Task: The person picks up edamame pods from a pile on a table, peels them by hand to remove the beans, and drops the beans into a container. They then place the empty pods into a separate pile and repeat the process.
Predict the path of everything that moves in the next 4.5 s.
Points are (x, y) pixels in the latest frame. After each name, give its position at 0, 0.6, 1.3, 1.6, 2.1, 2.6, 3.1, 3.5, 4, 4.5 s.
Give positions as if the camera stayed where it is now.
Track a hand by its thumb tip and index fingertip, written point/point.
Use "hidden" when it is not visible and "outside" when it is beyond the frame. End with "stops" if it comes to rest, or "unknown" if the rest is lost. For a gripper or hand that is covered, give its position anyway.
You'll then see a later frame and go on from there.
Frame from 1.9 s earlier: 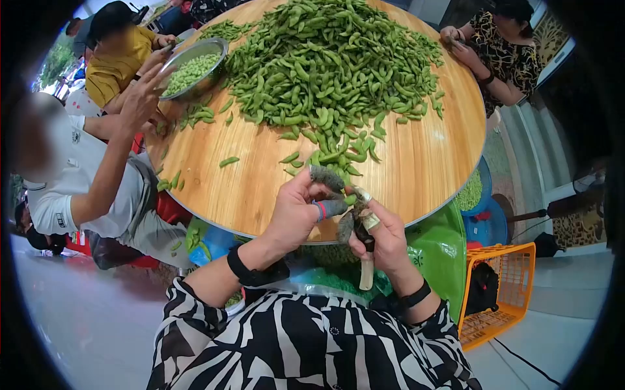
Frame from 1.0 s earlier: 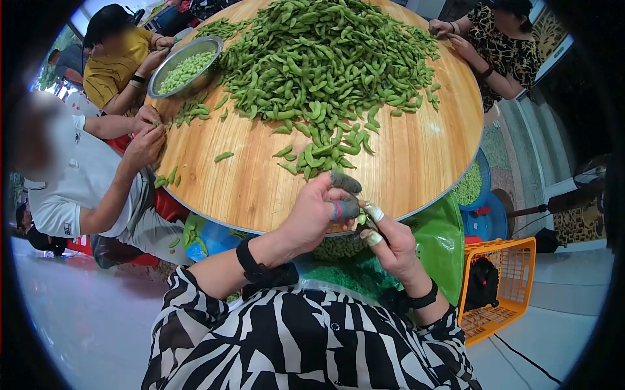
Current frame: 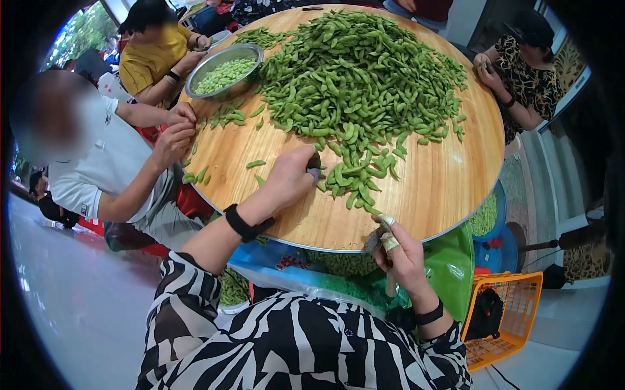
small knife with cream handle: (389, 265) (390, 268) (394, 272) (391, 277) (390, 270) (407, 247) (382, 264) (389, 267) stops
green edamame pod: (316, 168) (381, 219) (385, 230) (385, 227) (383, 231) (377, 228) (328, 214) (259, 198) stops
green edamame pod: (317, 184) (317, 184) (317, 184) (317, 184) (317, 184) (317, 184) (317, 184) (318, 186) (373, 217) (376, 224)
left hand: (312, 173)/(311, 164) (374, 225)/(377, 209) (373, 230)/(379, 215) (372, 228)/(381, 217) (373, 222)/(376, 223) (366, 233)/(372, 214) (316, 234)/(324, 221) (307, 192)/(314, 183) (368, 220)/(372, 217) (369, 227)/(375, 217)
right hand: (386, 240)/(374, 219) (394, 235)/(379, 213) (396, 239)/(380, 222) (393, 238)/(379, 219) (387, 242)/(381, 226) (397, 242)/(397, 230) (376, 267)/(373, 257) (381, 257)/(367, 245) (392, 236)/(377, 210) (389, 238)/(376, 216)

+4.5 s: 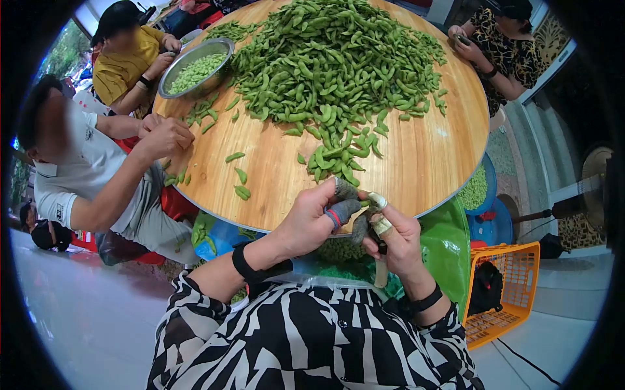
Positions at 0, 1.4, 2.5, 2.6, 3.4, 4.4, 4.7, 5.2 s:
small knife with cream handle: (381, 250) (393, 222) (395, 236) (397, 238) (379, 237) (378, 245) stops
green edamame pod: (362, 204) (375, 220) hidden hidden hidden hidden hidden hidden
green edamame pod: hidden hidden hidden hidden (319, 141) (365, 186) (364, 187) (365, 192)
left hand: (355, 208)/(360, 196) (366, 215)/(368, 221) (323, 177)/(325, 164) (326, 171)/(328, 158) (324, 149)/(320, 138) (358, 201)/(359, 177) (353, 193)/(352, 184) (353, 197)/(347, 190)
right hand: (377, 217)/(361, 195) (375, 226)/(378, 208) (399, 200)/(384, 199) (399, 201)/(384, 196) (374, 203)/(360, 193) (382, 203)/(362, 183) (375, 204)/(358, 186) (375, 211)/(358, 189)

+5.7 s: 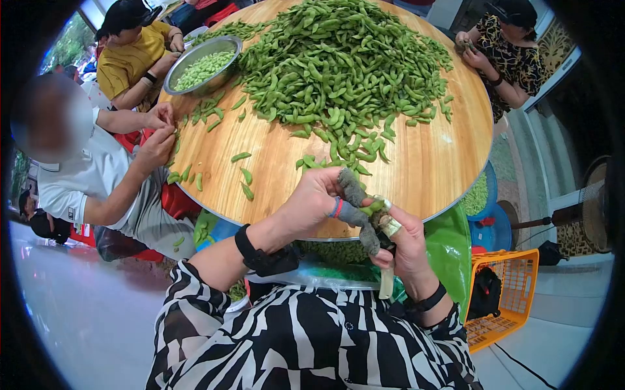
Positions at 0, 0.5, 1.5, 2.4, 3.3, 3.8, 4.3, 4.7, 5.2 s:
small knife with cream handle: (387, 255) (393, 260) (390, 227) (393, 263) (393, 264) (389, 268) (392, 254) (390, 232) (379, 249)
green edamame pod: (373, 208) (378, 197) (377, 229) (375, 216) (378, 221) (370, 214) (370, 221) (368, 228) (279, 228)
left hand: (361, 213)/(356, 197) (366, 209)/(370, 191) (363, 238)/(371, 225) (367, 224)/(369, 219) (364, 219)/(370, 213) (356, 225)/(366, 211) (360, 231)/(359, 231) (361, 224)/(361, 231) (268, 243)/(271, 233)
right hand: (384, 218)/(362, 203) (391, 213)/(371, 198) (383, 232)/(391, 228) (390, 236)/(376, 212) (388, 232)/(371, 213) (385, 225)/(368, 205) (381, 221)/(373, 212) (370, 233)/(374, 224) (377, 256)/(372, 244)

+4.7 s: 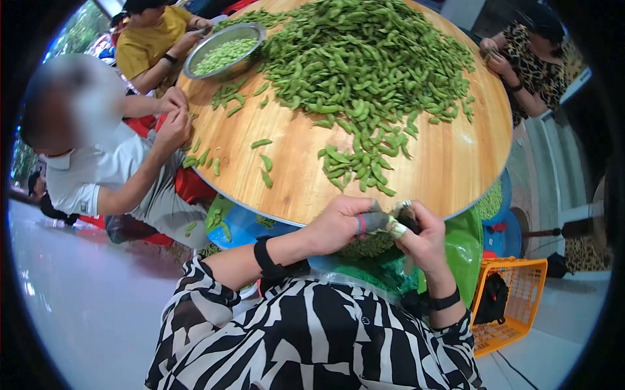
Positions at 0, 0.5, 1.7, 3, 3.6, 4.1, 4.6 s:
small knife with cream handle: (410, 228) (397, 246) (397, 245) (402, 253) (407, 250) (408, 224) (402, 230)
green edamame pod: (389, 223) (299, 217) hidden hidden hidden hidden hidden
green edamame pod: hidden hidden (372, 177) (386, 200) (397, 201) (391, 223) (387, 223)
left hand: (383, 219)/(382, 225) (287, 232)/(290, 223) (371, 179)/(371, 168) (380, 206)/(386, 190) (383, 196)/(383, 204) (378, 223)/(386, 224) (377, 221)/(380, 213)
right hand: (391, 228)/(395, 219) (394, 252)/(391, 240) (395, 208)/(376, 193) (403, 209)/(384, 191) (406, 215)/(392, 198) (398, 225)/(401, 210) (385, 236)/(389, 226)

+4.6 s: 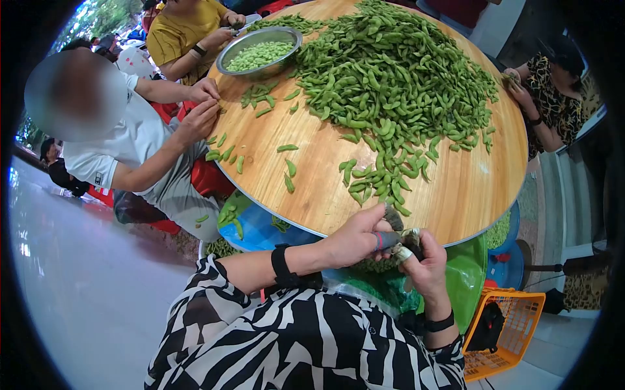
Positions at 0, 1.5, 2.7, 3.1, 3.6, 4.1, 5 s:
small knife with cream handle: (414, 250) (409, 269) (410, 271) (413, 269) (414, 270) (418, 274) (416, 267)
green edamame pod: hidden (350, 172) (343, 169) (411, 219) (412, 218) (417, 225) (417, 221)
left hand: (393, 238)/(396, 231) (340, 173)/(348, 165) (344, 182)/(348, 170) (406, 228)/(405, 208) (406, 228)/(406, 205) (406, 225)/(406, 211) (406, 211)/(403, 211)
right hand: (397, 253)/(402, 244) (410, 255)/(400, 238) (406, 246)/(394, 232) (421, 238)/(407, 215) (421, 236)/(407, 216) (424, 237)/(409, 219) (419, 236)/(409, 220)

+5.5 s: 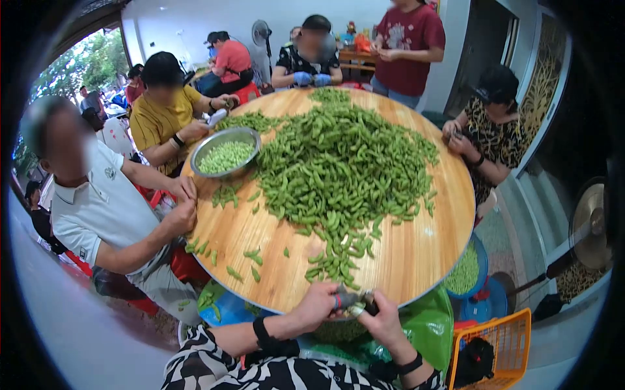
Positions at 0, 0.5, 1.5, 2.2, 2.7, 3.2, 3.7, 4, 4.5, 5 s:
small knife with cream handle: (370, 307) (366, 316) (366, 331) (363, 329) (366, 327) (375, 313) (372, 329) stops
green edamame pod: hidden hidden (320, 261) (355, 290) (354, 293) (362, 309) (358, 303) (356, 296) (357, 304) (362, 308)
left hand: (349, 297)/(351, 302) (352, 318)/(344, 318) (314, 258)/(313, 251) (350, 296)/(349, 274) (347, 297)/(346, 275) (357, 305)/(360, 289) (356, 311)/(362, 298) (352, 303)/(358, 294) (349, 307)/(358, 300) (354, 307)/(358, 305)
right hand: (355, 311)/(364, 303) (360, 318)/(362, 310) (364, 314)/(352, 308) (365, 305)/(354, 287) (361, 307)/(352, 291) (364, 317)/(365, 300) (363, 315)/(359, 310) (371, 310)/(363, 297) (364, 316)/(355, 298) (368, 318)/(359, 301)

